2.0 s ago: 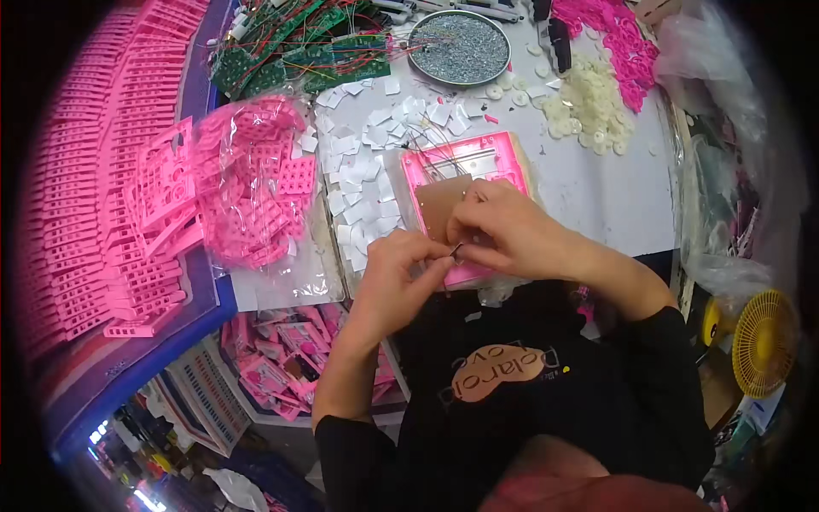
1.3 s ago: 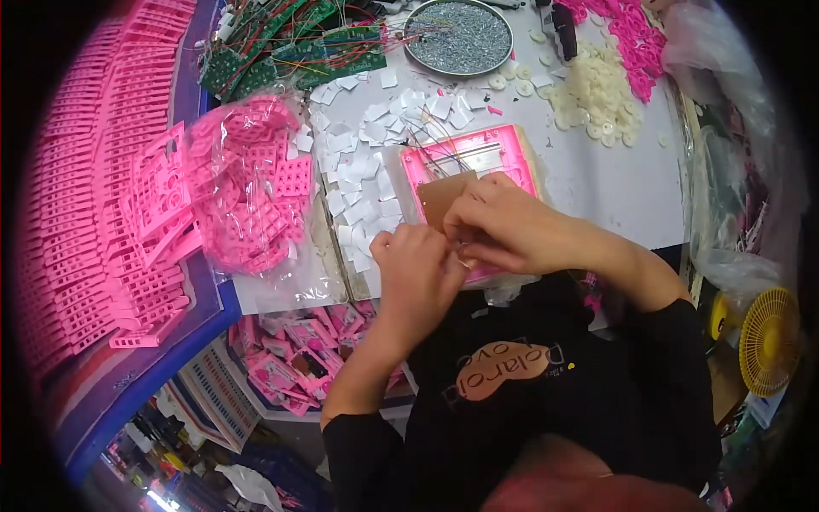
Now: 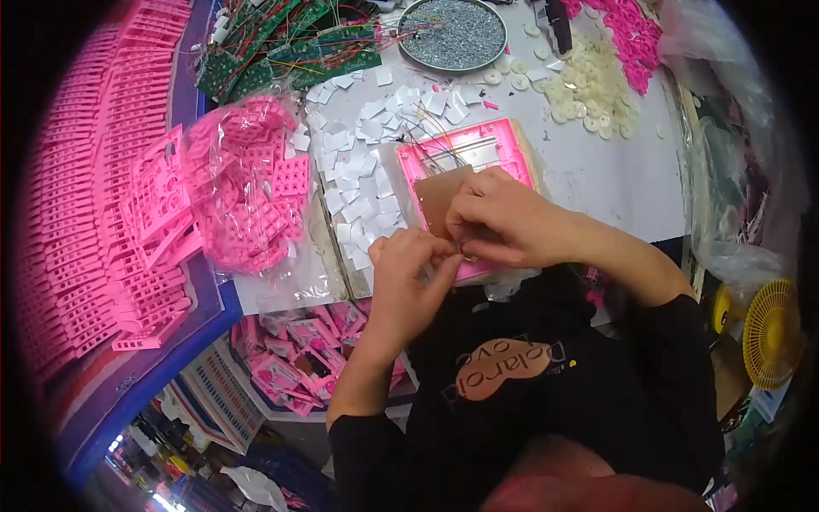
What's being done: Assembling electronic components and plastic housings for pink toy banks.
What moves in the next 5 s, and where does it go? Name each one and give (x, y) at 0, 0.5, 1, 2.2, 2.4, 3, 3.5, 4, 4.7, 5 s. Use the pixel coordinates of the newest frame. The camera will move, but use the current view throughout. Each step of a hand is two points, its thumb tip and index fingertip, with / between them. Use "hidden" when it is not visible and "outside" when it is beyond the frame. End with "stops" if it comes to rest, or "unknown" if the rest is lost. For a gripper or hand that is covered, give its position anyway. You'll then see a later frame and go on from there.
left hand: (451, 259)/(446, 256) (445, 263)/(444, 252) (452, 261)/(449, 258) (459, 254)/(460, 245) (458, 247)/(457, 239) (452, 243)/(453, 236) (425, 241)/(424, 232) (452, 284)/(436, 282) (401, 223)/(405, 221) (407, 227)/(401, 218)
right hand: (471, 249)/(462, 236) (476, 249)/(468, 233) (471, 241)/(465, 227) (486, 250)/(480, 240) (488, 255)/(483, 242) (486, 265)/(476, 249) (483, 267)/(466, 248) (488, 271)/(463, 241) (478, 270)/(458, 246) (496, 274)/(455, 251)

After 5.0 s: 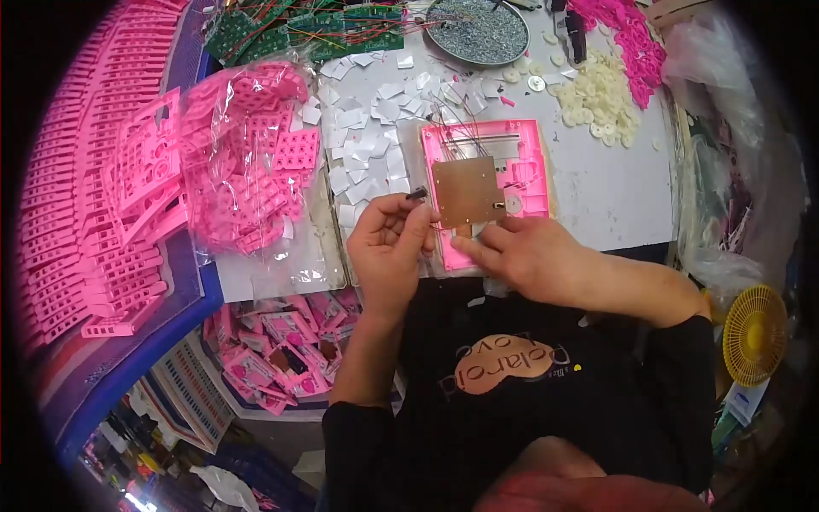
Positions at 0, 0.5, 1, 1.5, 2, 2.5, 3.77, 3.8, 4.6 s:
left hand: (419, 210)/(413, 201) (481, 242)/(481, 233) (467, 271)/(473, 232) (506, 267)/(520, 246) (500, 272)/(527, 248) (501, 272)/(530, 248) (414, 141)/(407, 131) (414, 146)/(407, 134) (460, 163)/(457, 154)
right hand: (500, 266)/(461, 240) (507, 253)/(500, 228) (541, 254)/(541, 243) (538, 260)/(539, 252) (546, 258)/(541, 250) (544, 252)/(545, 243) (480, 139)/(486, 142) (480, 140)/(486, 142) (479, 207)/(474, 196)

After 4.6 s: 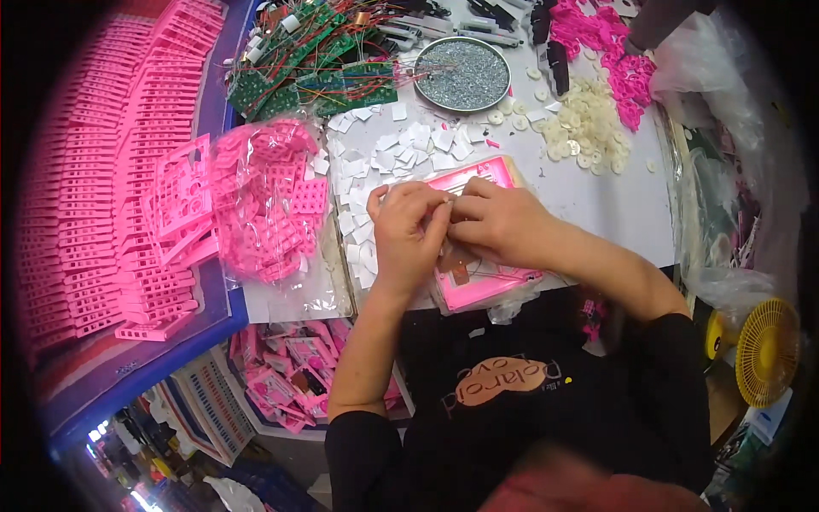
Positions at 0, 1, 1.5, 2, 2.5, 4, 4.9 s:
left hand: (448, 206)/(445, 198) (430, 189)/(427, 185) (439, 196)/(432, 191) (469, 205)/(471, 200) (471, 218)/(471, 206) (465, 190)/(460, 187) (379, 201)/(371, 194)
right hand: (470, 245)/(464, 235) (469, 226)/(454, 209) (482, 186)/(483, 177) (506, 241)/(504, 229) (508, 230)/(508, 222) (494, 224)/(487, 210) (475, 204)/(471, 192)

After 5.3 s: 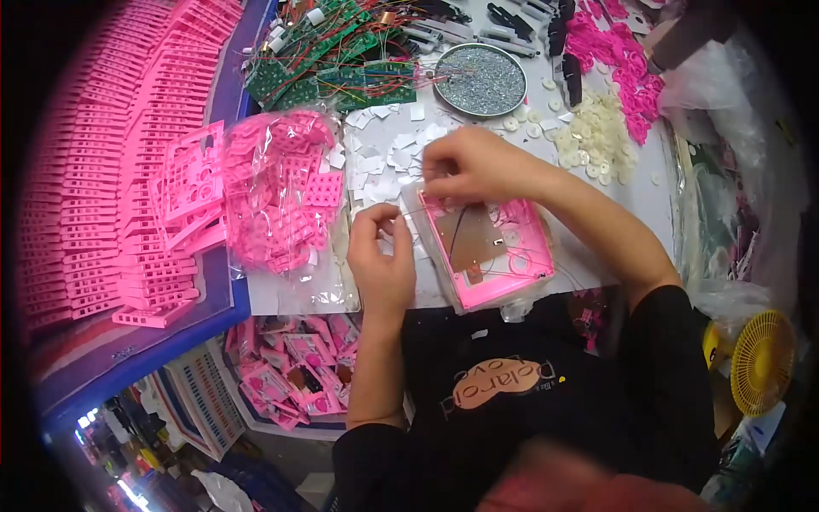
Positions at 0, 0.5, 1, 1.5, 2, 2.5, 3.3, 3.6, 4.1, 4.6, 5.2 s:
black and grey plastic roller mechanism: hidden hidden hidden hidden (495, 228) (474, 249) (478, 221) (478, 231) (476, 235) (471, 244) (482, 235)
left hand: (402, 219)/(395, 213) (463, 212)/(458, 207) (465, 219)/(464, 212) (457, 217)/(451, 211) (440, 216)/(437, 211) (438, 216)/(434, 210) (435, 221)/(429, 213) (453, 222)/(449, 215) (459, 237)/(462, 224) (462, 226)/(455, 224) (460, 178)/(449, 174)
right hand: (432, 190)/(440, 184) (477, 208)/(478, 197) (489, 231)/(463, 194) (487, 32)/(474, 21) (508, 200)/(494, 161) (505, 241)/(480, 228) (498, 235)/(480, 193) (497, 240)/(475, 202) (497, 246)/(482, 226) (509, 250)/(482, 226) (589, 163)/(595, 105)

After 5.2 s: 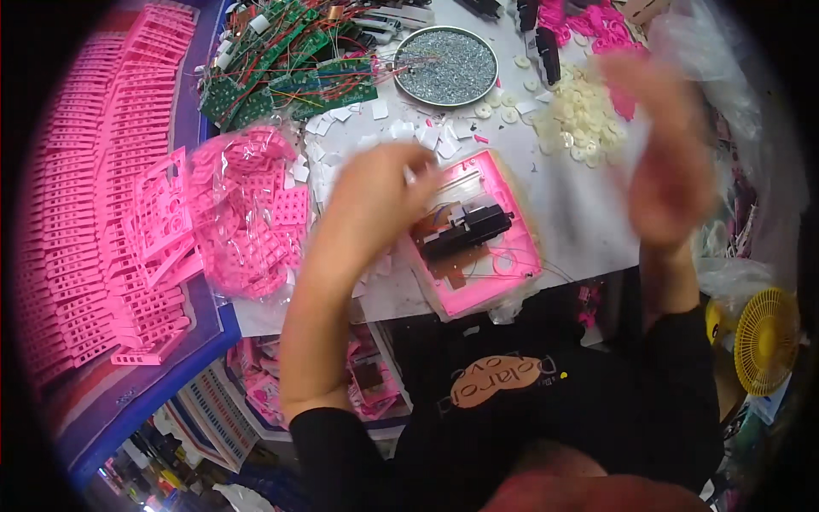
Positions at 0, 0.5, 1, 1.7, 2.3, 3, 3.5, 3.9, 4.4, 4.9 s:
black and grey plastic roller mechanism: (466, 233) (466, 233) (473, 227) (471, 235) (473, 234) (480, 229) (477, 232) (485, 226) (459, 188) (445, 191)
grey electric screwdriver: hidden (647, 18) (693, 216) (655, 218) (613, 258) (615, 295) (610, 304) (674, 19) hidden hidden
left hand: (438, 174)/(426, 170) (463, 72)/(451, 74) (469, 242)/(468, 239) (466, 258)/(442, 227) (475, 260)/(449, 225) (479, 259)/(455, 226) (480, 259)/(458, 229) (477, 259)/(453, 229) (459, 250)/(417, 204) (460, 247)/(432, 202)
right hand: (586, 159)/(595, 92) outside (600, 269)/(587, 178) (513, 266)/(508, 202) (484, 281)/(481, 238) (476, 300)/(475, 270) (464, 298)/(460, 273) (506, 262)/(457, 187) (455, 177)/(477, 179) (480, 203)/(466, 176)

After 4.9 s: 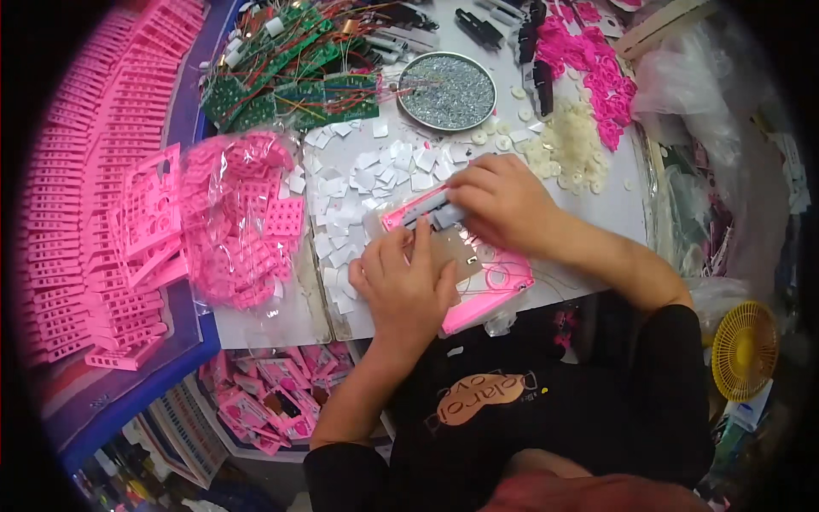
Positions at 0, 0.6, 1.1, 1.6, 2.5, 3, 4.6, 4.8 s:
pink toy bank panel with brown circuit board and wires: (457, 253) (457, 253) (457, 253) (457, 253) (457, 253) (272, 419) hidden hidden
black and grey plastic roller mechanism: (435, 212) (442, 205) (442, 205) (442, 205) (292, 342) (236, 398) hidden hidden
grey electric screwdriver: hidden outside (721, 177) (707, 229) (563, 130) outside stops
empty pink toy bank panel: (150, 205) (150, 205) (150, 205) (150, 205) (150, 205) (150, 205) (167, 193) (122, 150)
left hand: (447, 267)/(424, 223) (469, 97)/(470, 69) (486, 229)/(487, 221) (484, 262)/(484, 256) (450, 215)/(445, 198) (245, 412)/(222, 386) (148, 206)/(132, 214) (114, 219)/(101, 223)
right hand: (468, 225)/(456, 199) (491, 46)/outside (562, 204)/(552, 135) (545, 274)/(549, 216) (445, 182)/(457, 167) (551, 70)/(548, 62) (493, 233)/(481, 213) (472, 216)/(464, 196)

